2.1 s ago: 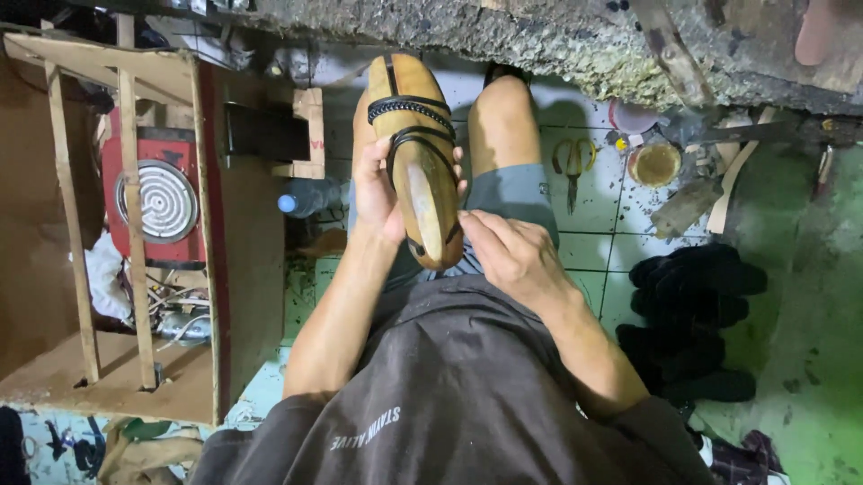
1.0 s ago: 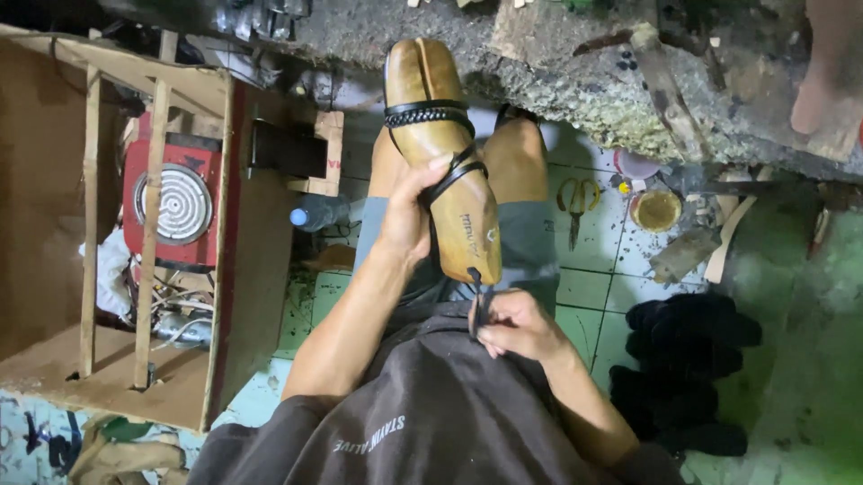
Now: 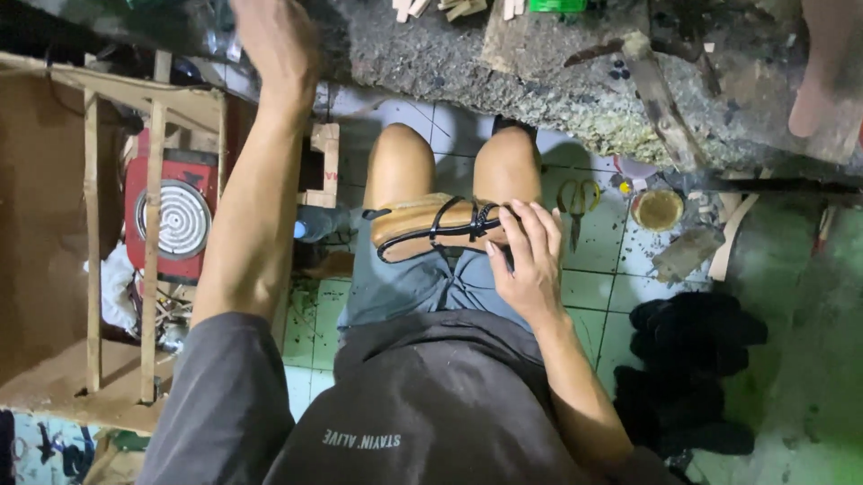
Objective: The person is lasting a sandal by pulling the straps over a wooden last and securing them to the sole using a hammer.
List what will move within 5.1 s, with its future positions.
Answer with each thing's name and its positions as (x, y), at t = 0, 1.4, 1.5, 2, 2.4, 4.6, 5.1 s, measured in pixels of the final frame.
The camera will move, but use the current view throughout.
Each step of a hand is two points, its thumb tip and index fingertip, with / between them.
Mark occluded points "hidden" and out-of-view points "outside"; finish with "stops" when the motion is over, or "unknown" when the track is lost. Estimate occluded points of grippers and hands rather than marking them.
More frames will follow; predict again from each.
wooden last with black-strapped sandal: (452, 226) (466, 195) stops
wooden-handled hammer: (661, 102) (661, 102) (661, 102) (661, 102) (661, 102) (549, 234) (558, 201)
left hand: outside (369, 183)/(398, 154) (366, 182)/(397, 154) (421, 184)/(392, 153) (418, 184)/(376, 149) (413, 181)/(369, 158) (408, 183)/(364, 160)
right hand: (492, 241)/(502, 213) (471, 199)/(461, 187) (470, 197)/(459, 186) (489, 198)/(495, 180) (517, 175)/(523, 160) (581, 274)/(583, 285) (555, 224)/(561, 242)

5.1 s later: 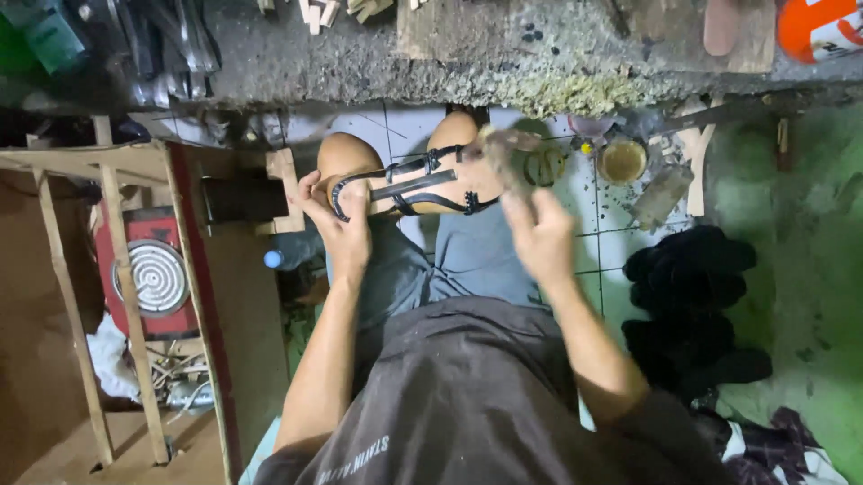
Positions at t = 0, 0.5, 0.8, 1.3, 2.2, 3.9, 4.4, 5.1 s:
wooden-handled hammer: (504, 168) (621, 50) stops
small tan filler piece: hidden hidden hidden hidden hidden (322, 27) (406, 155) (400, 138)
left hand: (359, 186)/(310, 174) (357, 200)/(315, 183) (354, 198)/(314, 182) (365, 191)/(362, 172) (394, 191)/(382, 187) (384, 167)/(372, 158) (395, 165)/(395, 160) (399, 141)/(394, 141)
right hand: (509, 191)/(520, 208) (493, 16)/(492, 7) outside (418, 167)/(421, 169) (413, 183)/(439, 185) (356, 42)/(352, 56) (451, 159)/(450, 158) (602, 174)/(590, 178)

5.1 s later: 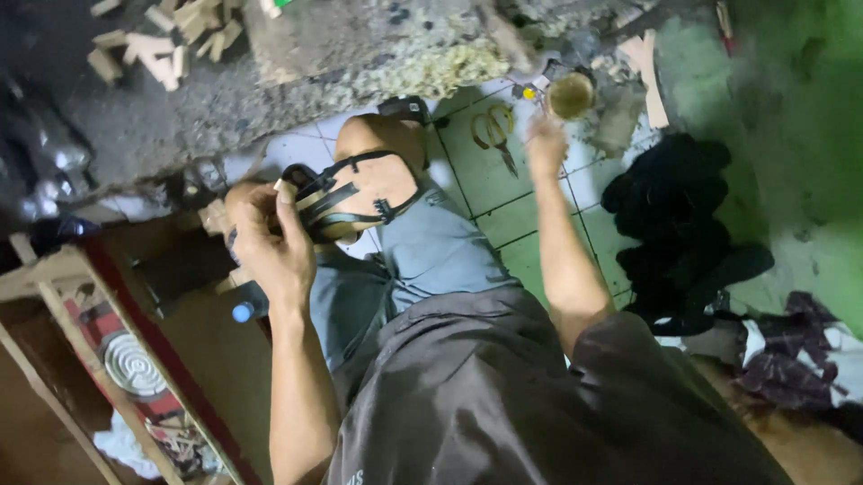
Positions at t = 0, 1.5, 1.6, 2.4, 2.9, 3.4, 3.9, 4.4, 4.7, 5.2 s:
small tan filler piece: (283, 186) (311, 243) (305, 238) (282, 201) (286, 195) (281, 196) (284, 199) (287, 201) (292, 198) (266, 212)
orange-handled scissors: hidden hidden hidden hidden (539, 119) (485, 229) (448, 239) (347, 264) (345, 266) (378, 29)
left hand: (283, 191)/(280, 190) (303, 245)/(303, 243) (303, 247)/(302, 245) (280, 201)/(280, 193) (280, 197)/(276, 189) (276, 194)/(276, 191) (274, 200)/(274, 193) (281, 202)/(283, 195) (283, 199)/(287, 194) (257, 214)/(268, 211)
right hand: (537, 128)/(527, 136) (443, 14)/outside (455, 14)/outside outside (547, 103)/(554, 83) (492, 242)/(479, 221) (428, 223)/(435, 195) (350, 264)/(339, 243) (344, 261)/(341, 250) (395, 28)/outside

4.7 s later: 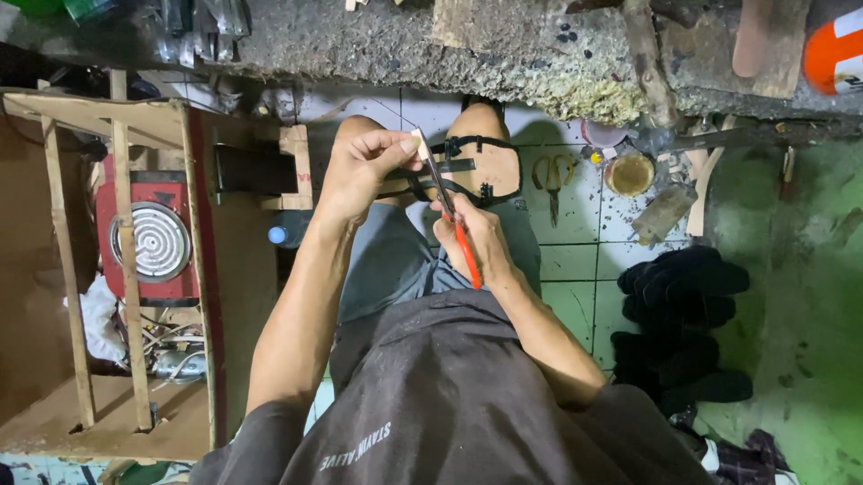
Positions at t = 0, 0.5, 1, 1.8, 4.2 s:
dark metal shank strip: (437, 168) (437, 168) (437, 168) (420, 174) (439, 168)
small tan filler piece: (419, 143) (405, 142) (421, 140) (436, 179) (444, 177)
orange-handled scissors: (453, 218) (576, 35) (588, 55) stops
left hand: (414, 140)/(414, 139) (399, 140)/(406, 142) (394, 143)/(392, 131) (414, 187)/(404, 156) (438, 173)/(400, 147)
right hand: (435, 218)/(433, 209) (577, 42)/(599, 4) (435, 149)/(432, 147) (451, 182)/(456, 194) (776, 49)/(786, 40)

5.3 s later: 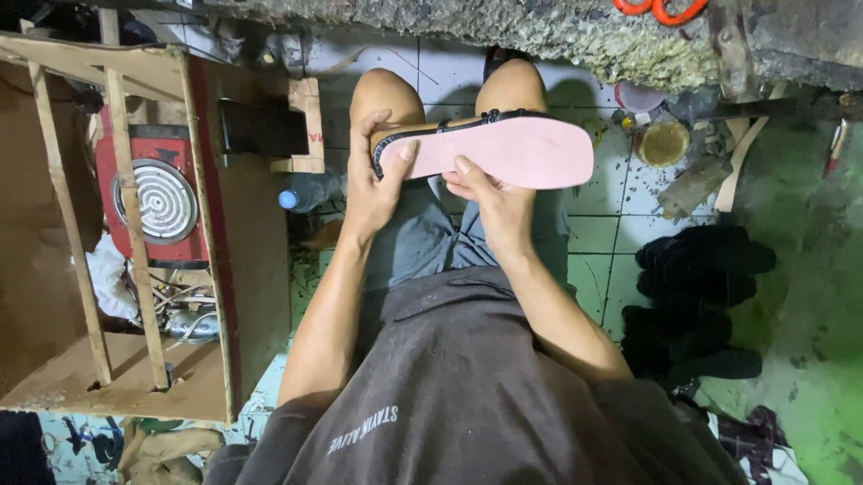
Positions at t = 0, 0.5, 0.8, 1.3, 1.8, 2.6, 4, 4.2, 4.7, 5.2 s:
wooden last with black-strapped sandal: (458, 137) (481, 137) (481, 139) (492, 208) (479, 227) (448, 206) (457, 223) (447, 197) (438, 159) (431, 161)
pink sole: (488, 154) (489, 150) (484, 153) (494, 211) (480, 233) (455, 205) (465, 234) (457, 220) (449, 177) (436, 185)
left hand: (412, 146)/(384, 109) (416, 142)/(380, 100) (418, 143)/(380, 102) (457, 244)/(434, 200) (454, 193)/(461, 187) (451, 243)/(417, 207) (467, 253)/(449, 192) (442, 245)/(442, 175) (462, 192)/(435, 137) (448, 174)/(432, 141)
right hand: (460, 159)/(466, 158) (558, 150)/(560, 172) (552, 156)/(558, 179) (513, 168)/(551, 120) (494, 178)/(491, 171) (470, 241)/(478, 212) (470, 225)/(515, 114) (477, 202)/(520, 137) (459, 168)/(508, 120) (489, 152)/(498, 124)

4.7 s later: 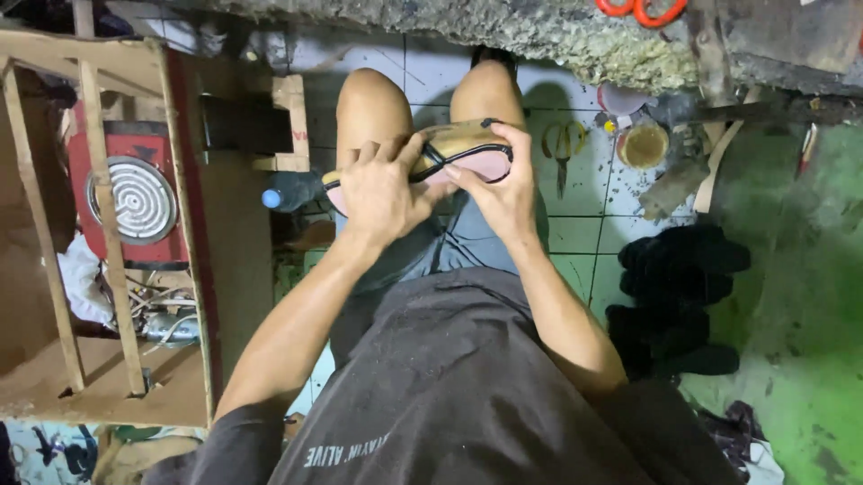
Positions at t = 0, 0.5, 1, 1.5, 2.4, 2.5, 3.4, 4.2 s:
wooden last with black-strapped sandal: (423, 159) (416, 160) (421, 162) (403, 135) (417, 161) (412, 153) (431, 159) (445, 137)
pink sole: (434, 176) (422, 184) (423, 172) (388, 163) (417, 187) (413, 178) (473, 164) (443, 142)
left hand: (448, 192)/(420, 136) (434, 173)/(417, 141) (439, 161)/(419, 130) (378, 167)/(334, 143) (421, 202)/(409, 144) (420, 200)/(409, 144) (469, 181)/(470, 130) (463, 179)/(413, 134)
right hand: (445, 167)/(492, 120) (473, 152)/(482, 124) (473, 150)/(498, 112) (422, 206)/(423, 132) (413, 185)/(425, 138) (415, 182)/(424, 138) (459, 172)/(498, 128) (461, 206)/(493, 87)

